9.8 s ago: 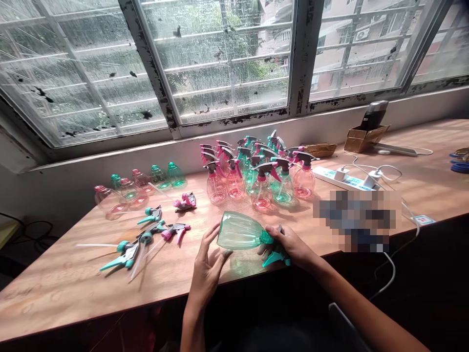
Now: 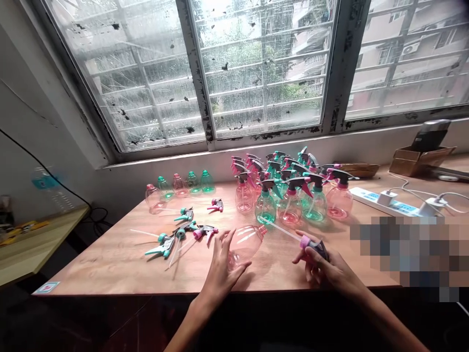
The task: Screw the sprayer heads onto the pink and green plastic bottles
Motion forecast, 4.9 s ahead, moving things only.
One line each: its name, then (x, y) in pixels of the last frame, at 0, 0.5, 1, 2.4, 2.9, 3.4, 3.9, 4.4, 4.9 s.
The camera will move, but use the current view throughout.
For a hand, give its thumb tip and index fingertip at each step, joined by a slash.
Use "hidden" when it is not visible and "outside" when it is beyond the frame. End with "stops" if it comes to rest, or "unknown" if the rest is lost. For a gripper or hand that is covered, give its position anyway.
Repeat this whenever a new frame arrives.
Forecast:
pink plastic bottle: (244, 244) (243, 243) (237, 240) (265, 248) stops
pink and grey sprayer head: (314, 251) (316, 248) (320, 249) (304, 255) stops
left hand: (247, 261)/(236, 230) (244, 253)/(226, 229) (234, 247)/(221, 229) (262, 267)/(244, 228) (258, 259)/(249, 233) (260, 266)/(240, 226) (259, 265)/(238, 226) (255, 261)/(241, 227) (260, 266)/(243, 227)
right hand: (306, 247)/(292, 246) (312, 241)/(299, 235) (317, 237)/(310, 238) (292, 251)/(290, 246) (289, 259)/(287, 250) (290, 255)/(290, 248) stops

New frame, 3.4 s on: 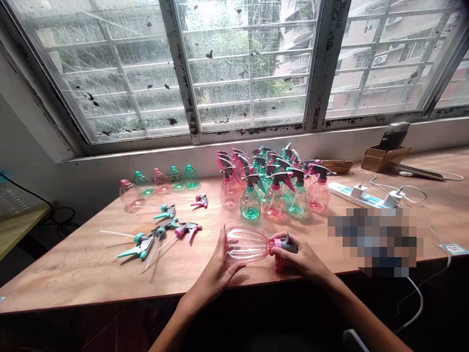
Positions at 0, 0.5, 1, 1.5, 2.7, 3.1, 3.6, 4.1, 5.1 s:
left hand: (243, 262)/(223, 223) (242, 261)/(221, 224) (238, 258)/(224, 224) (242, 263)/(226, 223) (247, 269)/(228, 223) (245, 267)/(230, 224) (247, 266)/(233, 225) (248, 269)/(234, 226) (245, 265)/(227, 224)

